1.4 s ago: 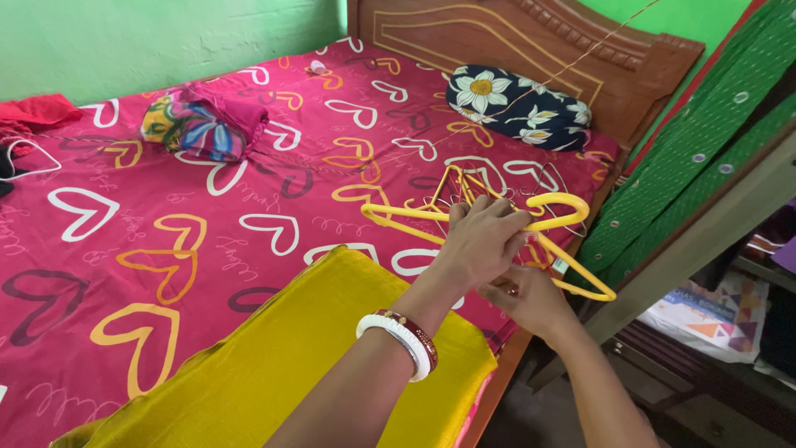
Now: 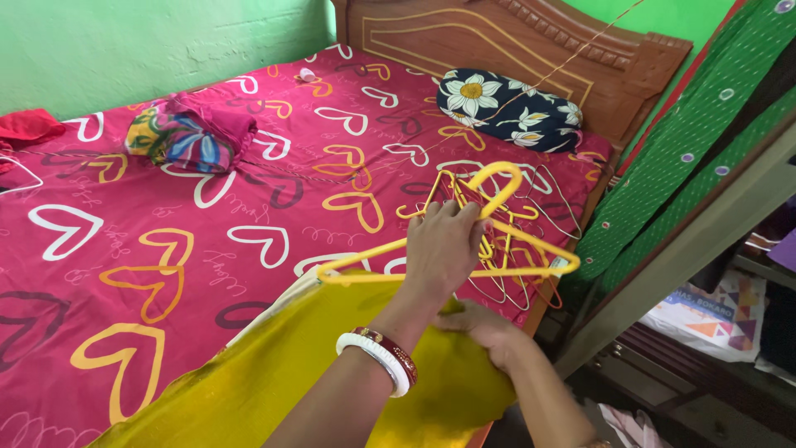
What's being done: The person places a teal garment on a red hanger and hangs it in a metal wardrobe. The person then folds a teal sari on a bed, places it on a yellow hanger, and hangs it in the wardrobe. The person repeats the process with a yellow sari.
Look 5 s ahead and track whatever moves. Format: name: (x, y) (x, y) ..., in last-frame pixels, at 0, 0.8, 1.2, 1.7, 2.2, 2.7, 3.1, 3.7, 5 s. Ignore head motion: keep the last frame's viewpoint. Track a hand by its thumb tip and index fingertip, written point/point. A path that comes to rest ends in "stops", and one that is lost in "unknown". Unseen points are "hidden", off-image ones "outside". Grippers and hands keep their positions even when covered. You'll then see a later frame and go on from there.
yellow plastic hanger: (463, 241) (498, 194) (580, 134) outside outside outside outside outside outside
yellow sari: (317, 373) (510, 365) outside hidden hidden hidden hidden hidden outside
left hand: (482, 221)/(474, 215) (525, 160)/(506, 168) (612, 93)/(580, 111) outside outside outside unknown
right hand: (435, 320)/(428, 314) (526, 269)/(501, 276) outside outside unknown

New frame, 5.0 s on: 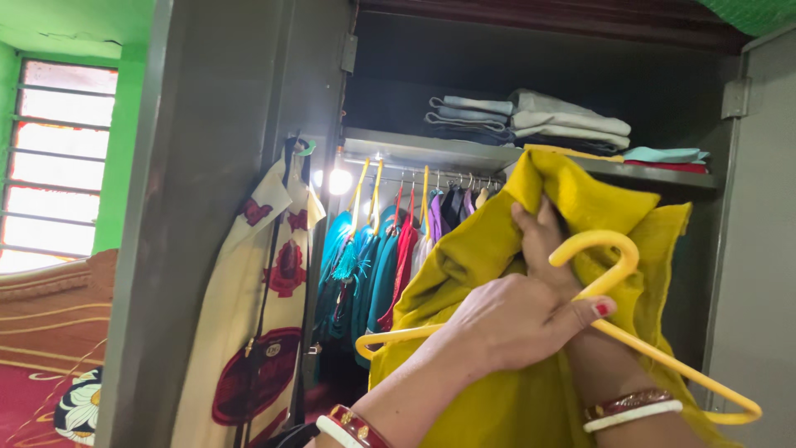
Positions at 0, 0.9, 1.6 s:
yellow plastic hanger: (575, 330) (530, 309) (518, 294)
yellow sari: (529, 286) (519, 416) (520, 410)
left hand: (606, 320)/(575, 331) (566, 291)/(532, 300) (556, 268)/(524, 280)
right hand: (512, 206)/(529, 178) (507, 329)/(503, 319) (533, 336)/(570, 326)

